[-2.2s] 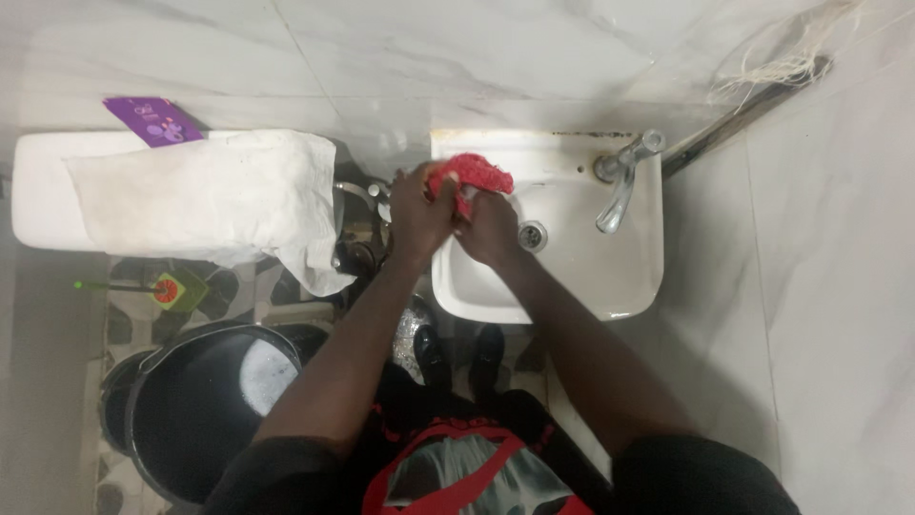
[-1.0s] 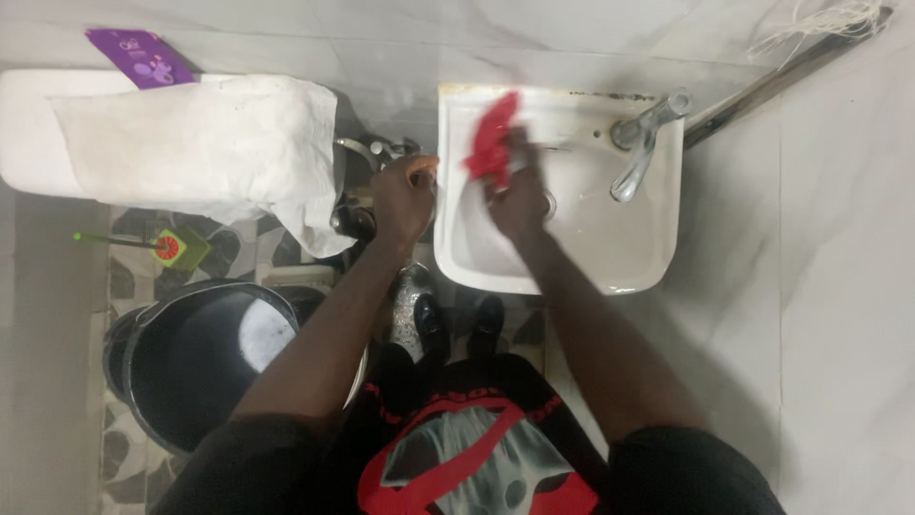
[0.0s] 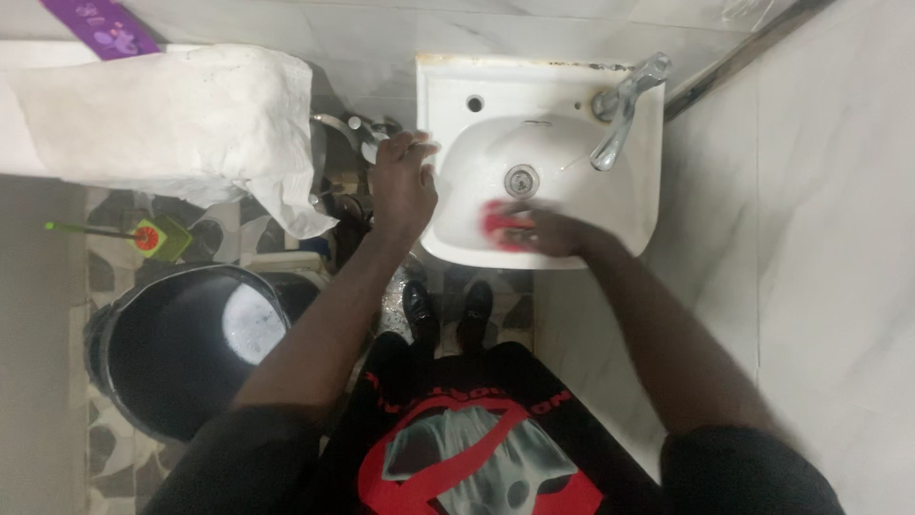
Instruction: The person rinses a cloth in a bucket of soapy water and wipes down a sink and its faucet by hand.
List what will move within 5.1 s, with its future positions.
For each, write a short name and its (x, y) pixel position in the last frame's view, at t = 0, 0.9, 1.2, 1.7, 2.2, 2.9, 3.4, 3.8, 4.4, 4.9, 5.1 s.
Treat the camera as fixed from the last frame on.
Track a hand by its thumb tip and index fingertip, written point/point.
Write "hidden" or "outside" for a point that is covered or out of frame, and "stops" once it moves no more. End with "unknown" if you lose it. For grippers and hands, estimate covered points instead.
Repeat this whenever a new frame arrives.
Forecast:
red mesh cloth: (505, 226) (448, 163) (434, 232) (444, 229) (497, 187) (581, 199) (582, 122) (595, 116) (593, 124) (589, 116) (587, 137)
left hand: (423, 171)/(434, 151) (428, 160)/(446, 132) (430, 155)/(442, 128) (419, 153)/(430, 129) (424, 156)/(432, 132) (540, 154)/(554, 132) (582, 124)/(583, 107) (569, 126)/(566, 113) (582, 113)/(582, 134) (577, 117)/(570, 99) (572, 118)/(567, 104)
right hand: (497, 238)/(482, 219) (441, 174)/(455, 164) (432, 212)/(449, 187) (450, 237)/(440, 216) (475, 211)/(490, 200) (630, 195)/(610, 171) (585, 104)/(584, 100) (587, 105)/(581, 101) (573, 120)/(577, 128) (606, 84)/(596, 86) (619, 102)/(597, 102)

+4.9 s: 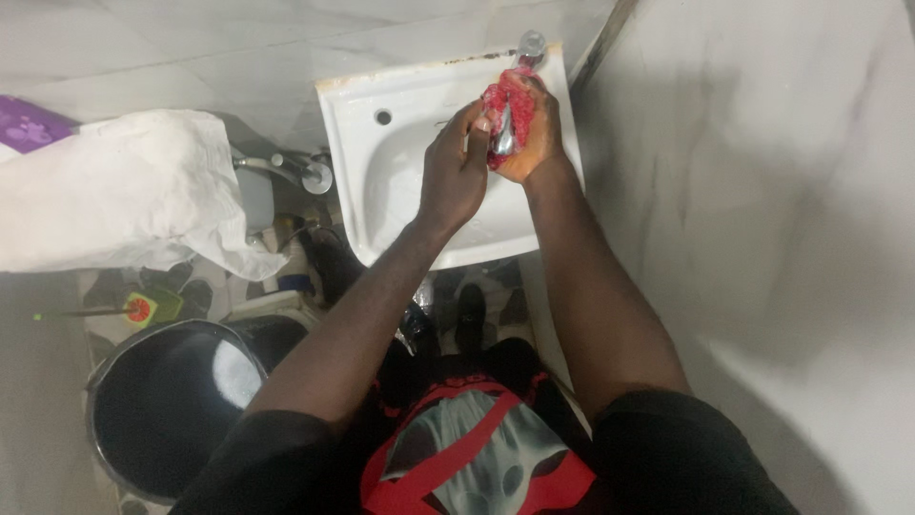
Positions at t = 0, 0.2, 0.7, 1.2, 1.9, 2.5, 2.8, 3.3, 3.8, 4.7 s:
red mesh cloth: (510, 112) (509, 133) (534, 152) (537, 126) (517, 189) (532, 157) (535, 162) (526, 132) (509, 152) (499, 131)
left hand: (484, 120)/(482, 101) (479, 122)/(479, 107) (496, 117)/(505, 109) (509, 129)/(502, 100) (505, 144)/(514, 152) (504, 140)/(506, 125) (496, 140)/(501, 142) (485, 146)/(495, 136) (476, 152)/(485, 112) (472, 153)/(490, 115)
right hand: (518, 78)/(510, 82) (530, 94)/(510, 98) (500, 158)/(500, 156) (527, 115)/(522, 100) (513, 165)/(501, 180) (533, 136)/(517, 134) (534, 133)/(523, 135) (505, 109)/(515, 87) (491, 147)/(515, 132) (475, 153)/(484, 139)

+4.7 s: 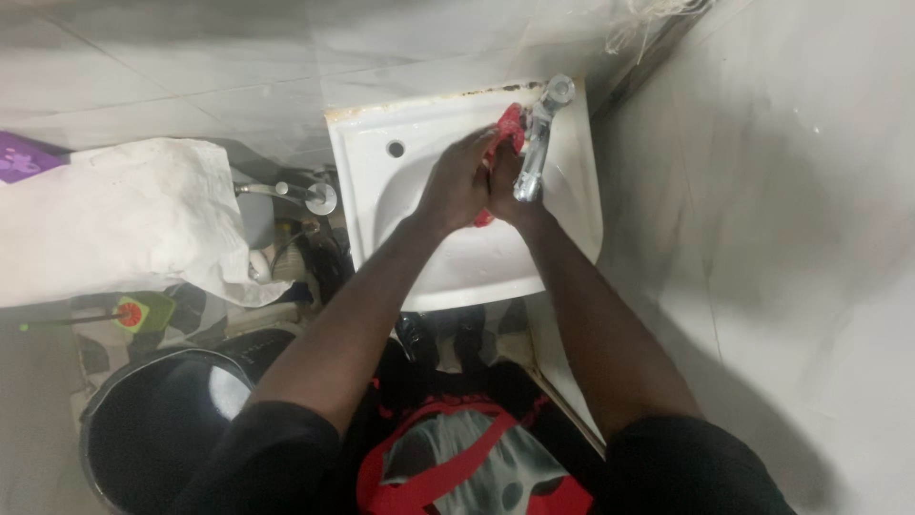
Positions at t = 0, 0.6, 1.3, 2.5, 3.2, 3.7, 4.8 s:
red mesh cloth: (508, 140) (496, 186) (486, 219) (506, 162) (533, 213) (525, 186) (543, 182)
left hand: (481, 164)/(501, 127) (488, 178)/(487, 138) (494, 143)/(504, 159) (481, 199)/(498, 142) (493, 228)/(525, 204) (486, 192)/(511, 143) (507, 177)/(519, 117)
right hand: (483, 162)/(492, 148) (501, 199)/(514, 152) (498, 198)/(497, 181) (480, 183)/(502, 178) (520, 216)/(533, 195) (537, 158)/(536, 135) (550, 123)/(539, 131)

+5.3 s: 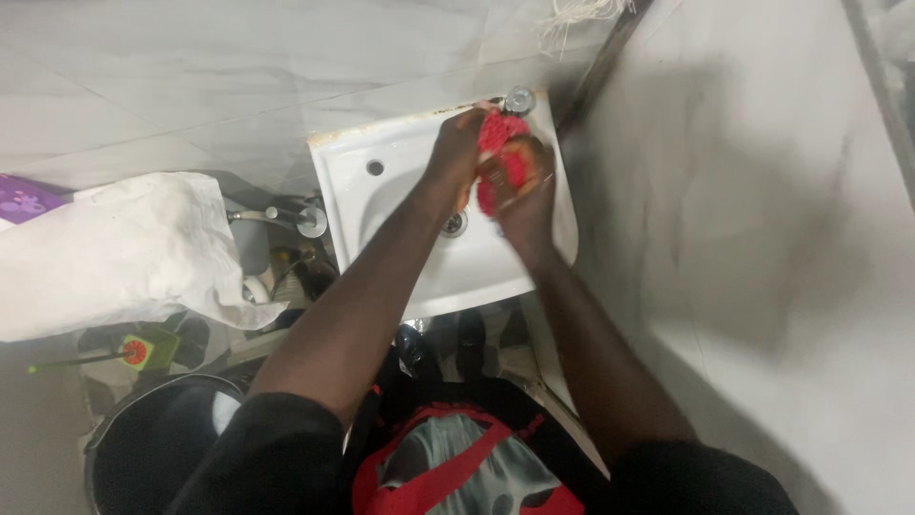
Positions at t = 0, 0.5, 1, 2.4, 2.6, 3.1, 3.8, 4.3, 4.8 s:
red mesh cloth: (500, 154) (493, 123) (509, 183) (449, 272) (483, 253) (413, 220) (462, 249) (463, 218) (472, 219)
left hand: (513, 128)/(517, 117) (499, 125)/(508, 135) (507, 204)/(489, 190) (432, 255)/(426, 219) (421, 257)/(424, 226) (421, 251)/(411, 215) (431, 264)/(416, 220) (423, 267)/(430, 219) (424, 267)/(430, 218)
right hand: (492, 161)/(501, 155) (510, 107)/(500, 123) (537, 176)/(517, 172) (436, 259)/(444, 271) (486, 246)/(500, 250) (416, 270)/(406, 227) (435, 278)/(442, 259) (452, 251)/(448, 215) (472, 247)/(455, 220)

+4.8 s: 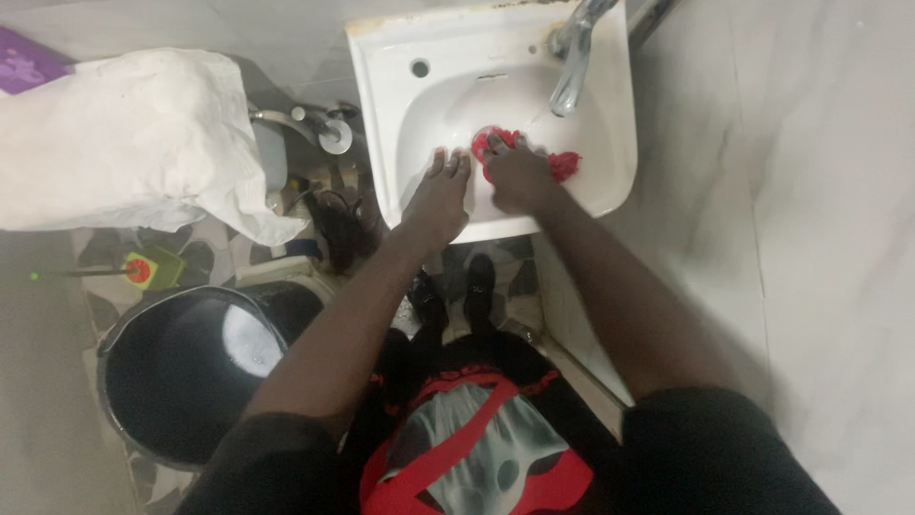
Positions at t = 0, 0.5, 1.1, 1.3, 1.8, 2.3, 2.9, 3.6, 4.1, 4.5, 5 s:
red mesh cloth: (509, 153) (498, 179) (497, 152) (514, 181) (483, 212) (456, 203) (576, 187) (460, 205) (545, 207) (490, 212) (376, 295)
left hand: (455, 202)/(465, 148) (453, 208)/(464, 154) (445, 205)/(458, 154) (444, 200)/(460, 151) (446, 159)/(459, 145) (440, 174)/(452, 161) (460, 185)/(468, 175) (448, 212)/(472, 230) (549, 212)/(551, 208) (480, 222)/(475, 215) (334, 284)/(338, 264)
right hand: (507, 184)/(490, 154) (499, 205)/(485, 192) (487, 157)/(495, 140) (507, 147)/(528, 159) (471, 215)/(486, 206) (449, 203)/(448, 193) (563, 210)/(589, 172) (457, 220)/(465, 206) (552, 228)/(565, 219) (489, 239)/(488, 224) (361, 288)/(360, 269)

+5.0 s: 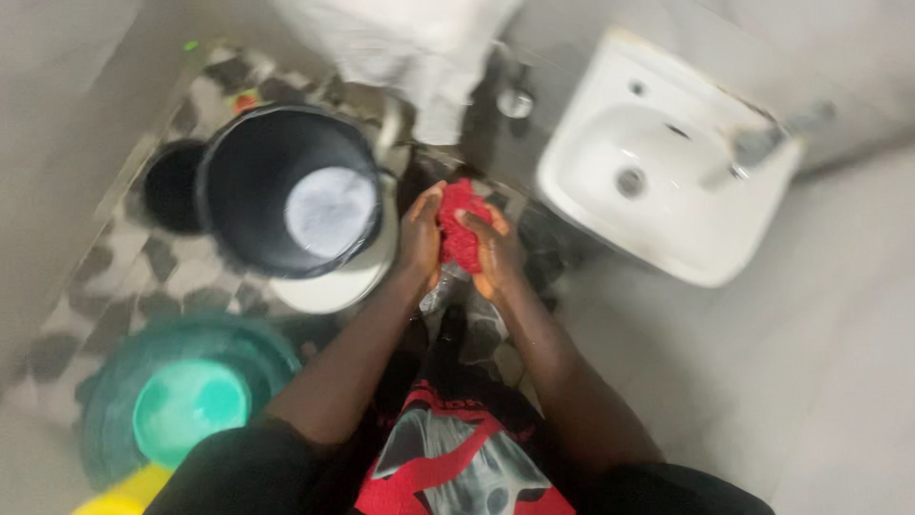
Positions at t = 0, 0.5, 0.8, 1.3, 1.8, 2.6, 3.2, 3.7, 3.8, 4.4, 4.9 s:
red mesh cloth: (462, 225) (290, 238) (292, 255) (292, 266) (286, 276) (354, 208) (487, 166) (509, 64) (525, 49) (552, 73) (554, 41)
left hand: (437, 191)/(447, 179) (219, 246)/(252, 228) (212, 249)/(245, 241) (216, 263)/(250, 252) (238, 268)/(263, 266) (356, 193)/(344, 165) (474, 117)/(476, 124) (500, 44)/(506, 47) (506, 44)/(516, 48) (540, 40)/(553, 26) (558, 18)/(560, 7)
right hand: (463, 209)/(465, 195) (292, 215)/(293, 215) (281, 237)/(287, 235) (274, 284)/(288, 284) (265, 252)/(264, 263) (376, 178)/(346, 179) (498, 156)/(487, 168) (522, 73)/(495, 90) (526, 60)/(499, 74) (539, 102)/(530, 86) (552, 47)/(527, 34)

